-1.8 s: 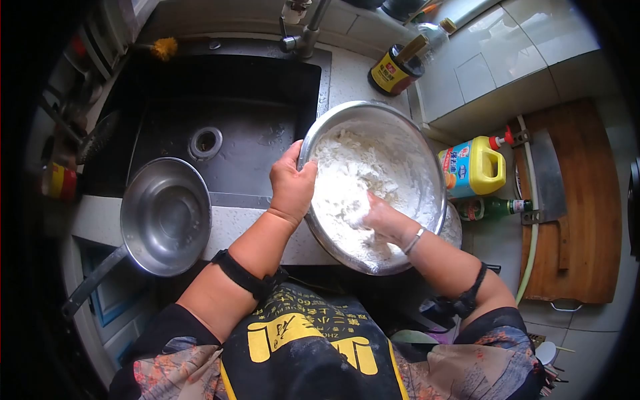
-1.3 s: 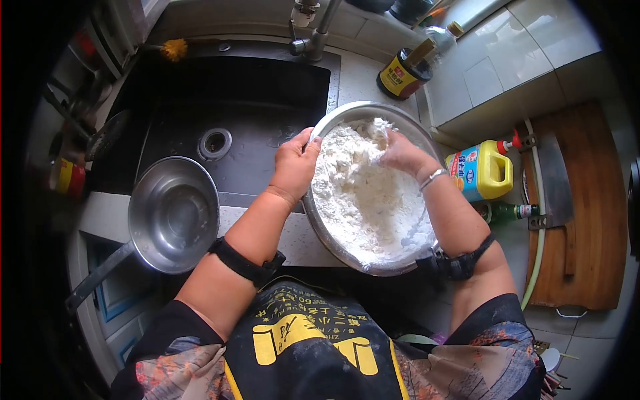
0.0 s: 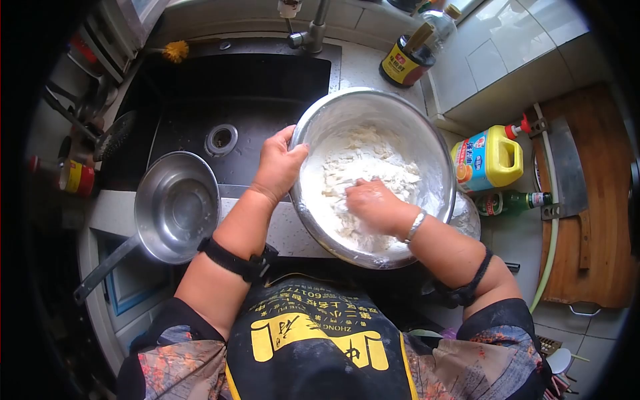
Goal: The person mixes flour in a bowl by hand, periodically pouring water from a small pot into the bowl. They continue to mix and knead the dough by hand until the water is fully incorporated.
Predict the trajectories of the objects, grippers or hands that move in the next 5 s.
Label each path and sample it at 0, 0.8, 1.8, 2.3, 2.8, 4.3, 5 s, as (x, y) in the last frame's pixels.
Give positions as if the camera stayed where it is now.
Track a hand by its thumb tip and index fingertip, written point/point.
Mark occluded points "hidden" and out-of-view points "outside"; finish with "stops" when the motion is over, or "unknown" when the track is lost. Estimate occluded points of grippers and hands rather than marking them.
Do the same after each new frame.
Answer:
shaggy white flour dough: (362, 185) (368, 173) (357, 184) (377, 183) (368, 193) (361, 187) (359, 192)
left hand: (310, 143)/(314, 134) (295, 125)/(309, 126) (298, 124)/(311, 123) (313, 125)/(317, 115) (310, 146)/(312, 121) stops
right hand: (364, 215)/(357, 210) (320, 208)/(323, 205) (331, 126)/(329, 125) (320, 185)/(320, 183) (420, 183)/(421, 185) (414, 261)/(416, 256) (407, 266)/(414, 259)

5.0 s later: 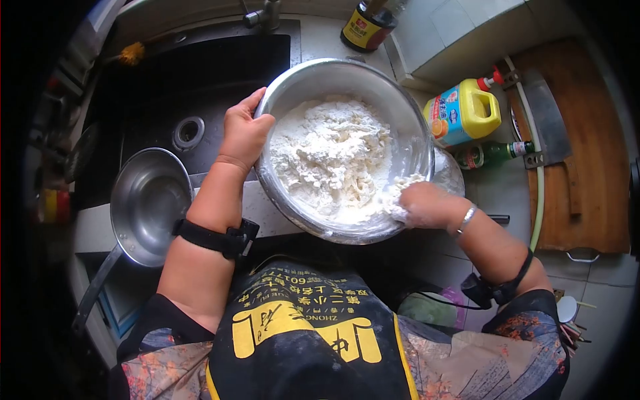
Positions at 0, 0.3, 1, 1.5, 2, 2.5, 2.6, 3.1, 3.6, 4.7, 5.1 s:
shaggy white flour dough: (333, 158) (329, 158) (337, 162) (325, 160) (326, 151) (321, 167) (321, 169) (329, 173) (327, 169) (336, 166) (336, 168)
left hand: (270, 116)/(269, 90) (272, 117)/(272, 91) (273, 111)/(278, 86) (272, 168)/(251, 149) (262, 180)/(258, 154) (261, 154)/(263, 133) (264, 147)/(265, 126) (267, 122)/(265, 107) (263, 129)/(264, 103) (115, 313)/(107, 297) (139, 334)/(133, 322)
right hand: (394, 227)/(400, 219) (317, 225)/(315, 218) (386, 212)/(385, 206) (313, 162)/(316, 153) (270, 184)/(276, 180) (311, 98)/(319, 101) (298, 114)/(310, 111) (355, 177)/(350, 171) (338, 164)/(340, 157) (354, 190)/(358, 179) (325, 218)/(321, 209)

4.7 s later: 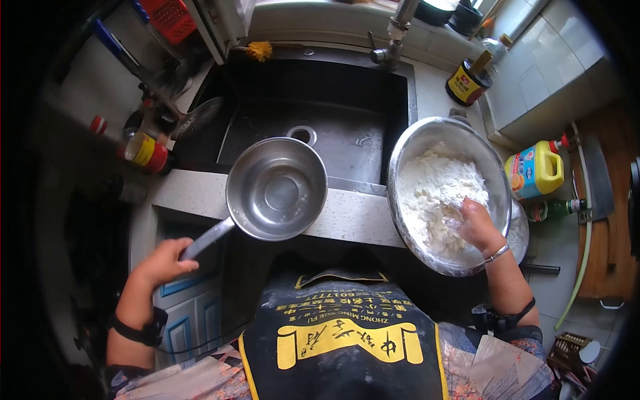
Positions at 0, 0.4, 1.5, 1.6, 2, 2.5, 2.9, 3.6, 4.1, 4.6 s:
small steel pot with long handle: (276, 189) (276, 184) (422, 99) (421, 96) (407, 95) (400, 101) (411, 108) (404, 101) (295, 147) (290, 150)
shaggy white flour dough: (442, 198) (443, 199) (464, 195) (462, 195) (454, 195) (460, 190) (460, 191) (458, 189) (446, 186) (446, 194)
left hand: (196, 270)/(191, 252) (221, 295)/(218, 283) (338, 226)/(333, 200) (340, 221)/(333, 196) (341, 228)/(332, 202) (339, 225)/(332, 203) (343, 233)/(338, 209) (334, 248)/(326, 224) (257, 285)/(252, 271) (254, 289)/(249, 274)
right hand: (452, 220)/(457, 212) (427, 237)/(425, 230) (439, 203)/(434, 201) (435, 204)/(430, 202) (438, 182)/(436, 176) (442, 219)/(438, 210) (449, 180)/(446, 176) (476, 201)/(484, 188) (455, 188)/(453, 186) (465, 187)/(469, 182)

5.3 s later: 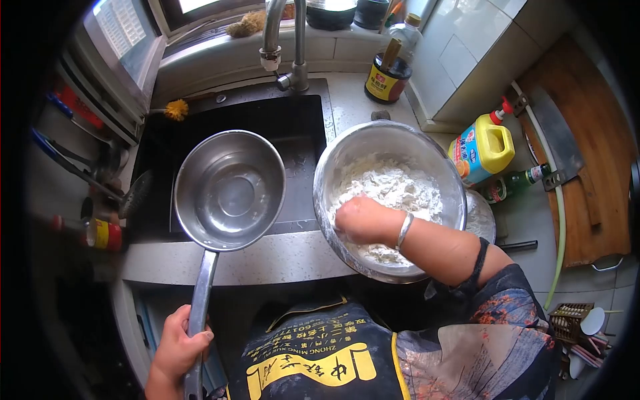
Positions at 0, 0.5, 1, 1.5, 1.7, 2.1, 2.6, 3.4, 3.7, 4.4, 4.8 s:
large steel mixing bowl: (390, 201) (390, 201) (390, 201) (390, 201) (390, 201) (390, 201) (390, 201) (390, 201) (390, 201) (390, 201) (395, 183)
small steel pot with long handle: (230, 190) (243, 189) (231, 191) (256, 174) (279, 155) (316, 137) (332, 128) (217, 233) (221, 246) (213, 248) (213, 248)
shaggy white flour dough: (388, 206) (385, 201) (390, 194) (390, 194) (391, 195) (400, 197) (404, 196) (389, 194) stops
left hand: (212, 334)/(205, 325) (220, 331)/(214, 319) (209, 338)/(200, 328) (215, 337)/(207, 321) (219, 330)/(210, 307) (245, 307)/(237, 281) (258, 282)/(250, 261) (191, 355)/(188, 346) (184, 353)/(183, 343) (201, 274)/(191, 236) (355, 207)/(335, 193)
right hand: (348, 223)/(347, 222) (346, 212)/(339, 208) (388, 205)/(386, 182) (392, 186)/(387, 170) (405, 170)/(403, 164) (399, 218)/(399, 202) (375, 196)/(365, 188) (409, 203)/(399, 187) (404, 206)/(396, 190) (439, 191)/(432, 175) (427, 181)/(425, 178)

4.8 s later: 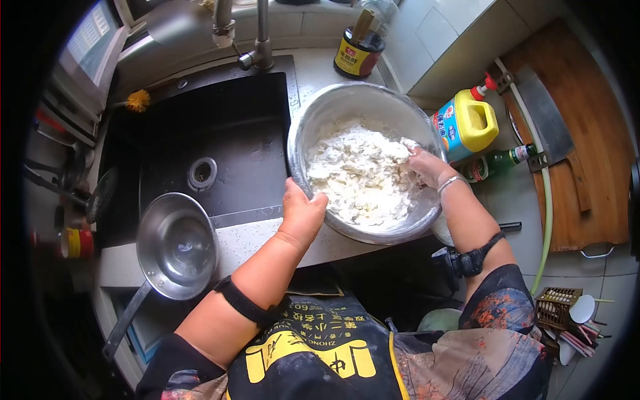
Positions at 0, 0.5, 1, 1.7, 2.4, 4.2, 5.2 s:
large steel mixing bowl: (366, 163) (366, 170) (362, 174) (369, 174) (368, 178) (372, 182) (369, 191)
shaggy white flour dough: (363, 175) (351, 178) (350, 180) (355, 193) (360, 185) (353, 191) (363, 201)
left hand: (322, 191)/(301, 176) (296, 157)/(291, 145) (299, 151)/(290, 134) (300, 152)/(295, 136) (300, 150)/(291, 133) (298, 140)/(301, 132) (301, 136)/(306, 131)
right hand: (402, 160)/(400, 156) (356, 183)/(346, 174) (365, 140)/(364, 133) (367, 212)/(362, 205) (397, 161)/(392, 153) (328, 148)/(323, 147) (337, 222)/(325, 214)

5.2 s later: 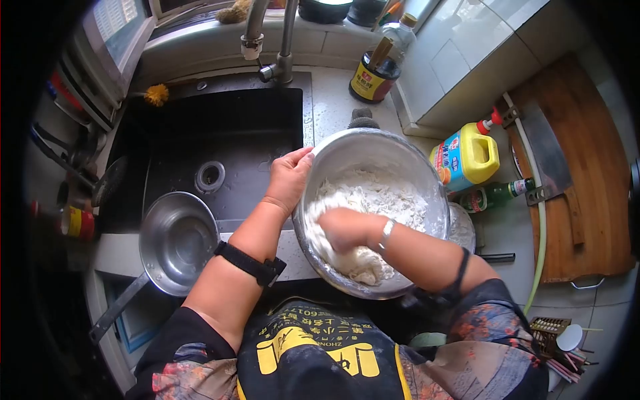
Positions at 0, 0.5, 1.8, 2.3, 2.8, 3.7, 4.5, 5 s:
large steel mixing bowl: (371, 213) (369, 208) (371, 215) (365, 233) (365, 220) (363, 219) (363, 222) (359, 223)
shaggy white flour dough: (364, 222) (365, 219) (355, 218) (347, 233) (347, 209) (347, 203) (356, 209) (345, 205)
left hand: (313, 154)/(318, 150) (319, 163)/(318, 144) (301, 192)/(306, 200) (301, 190)/(298, 182) (303, 175)/(305, 164) (312, 156)/(313, 150) (303, 203)/(302, 188) (296, 198)/(300, 180)
right hand: (338, 240)/(327, 231) (394, 185)/(393, 179) (324, 253)/(314, 238) (374, 292)/(366, 286) (304, 191)/(299, 188) (300, 174)/(296, 176) (388, 262)/(390, 258) (370, 203)/(368, 196)

